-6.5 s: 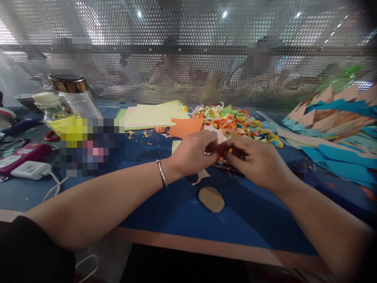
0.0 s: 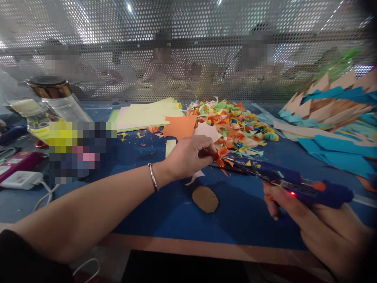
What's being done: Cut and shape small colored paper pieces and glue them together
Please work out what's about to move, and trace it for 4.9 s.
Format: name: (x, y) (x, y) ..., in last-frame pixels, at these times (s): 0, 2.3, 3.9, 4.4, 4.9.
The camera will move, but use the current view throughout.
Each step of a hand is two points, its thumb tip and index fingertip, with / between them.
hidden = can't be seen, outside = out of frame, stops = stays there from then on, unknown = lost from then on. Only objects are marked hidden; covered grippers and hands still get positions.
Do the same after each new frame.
small orange paper flower: (221, 158) (220, 159) (217, 147) (212, 139) (207, 135)
blue hot glue gun: (292, 183) (291, 190) hidden hidden (290, 172)
left hand: (209, 158)/(213, 159) (208, 160)/(211, 161) (210, 151)/(209, 148) (207, 141)/(205, 139) (203, 137)/(200, 134)
right hand: (271, 191)/(274, 216) (272, 198)/(264, 205) unknown

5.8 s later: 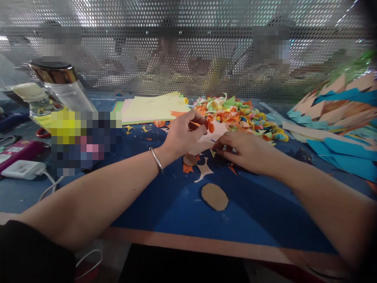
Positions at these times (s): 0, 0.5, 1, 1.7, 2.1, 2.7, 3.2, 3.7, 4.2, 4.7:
small orange paper flower: (211, 127) (212, 127) (212, 128) (213, 129) (212, 130) (212, 130) (219, 142) (225, 146) (227, 149) (228, 150)
tiny pale yellow paper piece: hidden hidden hidden hidden (218, 160) (225, 151) (232, 142) (231, 141) (228, 142) (225, 142)
left hand: (206, 128)/(203, 127) (206, 129)/(204, 128) (206, 131)/(205, 129) (208, 131)/(206, 130) (208, 132)/(206, 130) (208, 131)/(206, 130) (214, 145)/(213, 142) (222, 153)/(217, 147) (236, 155)/(218, 149) (239, 155)/(217, 149)
right hand: (219, 150)/(217, 152) (220, 153)/(221, 156) (219, 156)/(216, 158) (221, 155)/(215, 159) (220, 155)/(218, 157) (218, 156)/(217, 157) (233, 141)/(232, 140) (232, 141)/(234, 138) (230, 142)/(230, 141) (229, 143)/(228, 142)

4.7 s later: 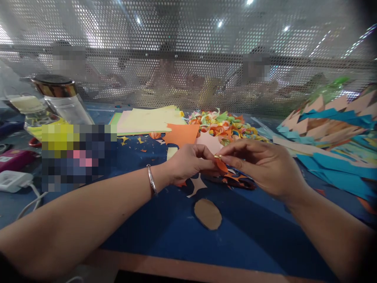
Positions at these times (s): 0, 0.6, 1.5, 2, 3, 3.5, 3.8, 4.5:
small orange paper flower: (220, 164) (215, 157) (214, 154) (215, 155) (213, 149) (214, 149) (219, 148) (242, 132)
left hand: (231, 170)/(211, 163) (211, 162)/(205, 158) (211, 160)/(206, 157) (210, 161)/(206, 159) (210, 153)/(203, 153) (210, 154)/(203, 155) (211, 158)/(208, 155) (192, 146)/(196, 137)
right hand: (221, 158)/(220, 157) (224, 153)/(224, 152) (220, 155)/(220, 153) (221, 156)/(219, 153) (215, 157)/(216, 158) (215, 156)/(217, 163) (220, 152)/(225, 158) (243, 128)/(248, 134)

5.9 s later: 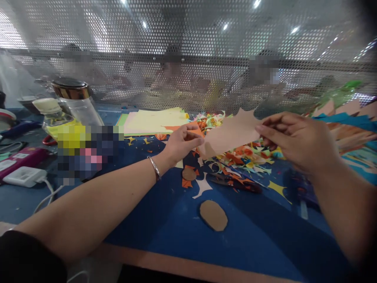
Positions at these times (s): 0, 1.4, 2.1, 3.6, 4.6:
pale pink paper sheet: (231, 134) (230, 124) (215, 134) (205, 129) (201, 128)
large oval cardboard template: (213, 215) (218, 159) (214, 154) (205, 145) (201, 142)
left hand: (204, 140)/(199, 130) (210, 144)/(212, 149) (213, 145)/(216, 150) (209, 146)/(207, 142) (205, 142)/(203, 138)
right hand: (252, 128)/(259, 129) (217, 167)/(214, 155) (217, 161)/(214, 150) (221, 164)/(233, 169) (230, 168)/(235, 169)

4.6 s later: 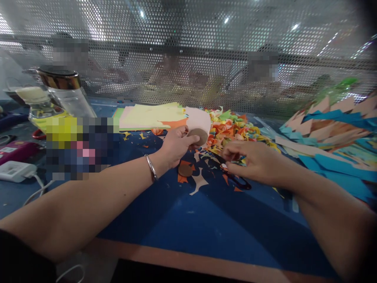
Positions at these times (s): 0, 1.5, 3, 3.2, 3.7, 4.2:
pale pink paper sheet: (198, 123) (201, 125) (196, 116) (196, 114) (203, 118) (203, 116)
large oval cardboard template: (197, 138) (201, 138) (199, 133) (200, 133) (205, 137) (206, 137)
dark-handled scissors: (230, 172) (215, 148) (228, 138) (224, 141) (222, 138) (221, 137)
left hand: (201, 137)/(200, 134) (205, 138)/(207, 132) (202, 132)/(198, 127) (203, 131)/(199, 126) (208, 136)/(206, 131) (209, 137)/(205, 133)
right hand: (225, 164)/(230, 164) (212, 151)/(214, 150) (226, 129)/(226, 143) (221, 132)/(228, 148) stops

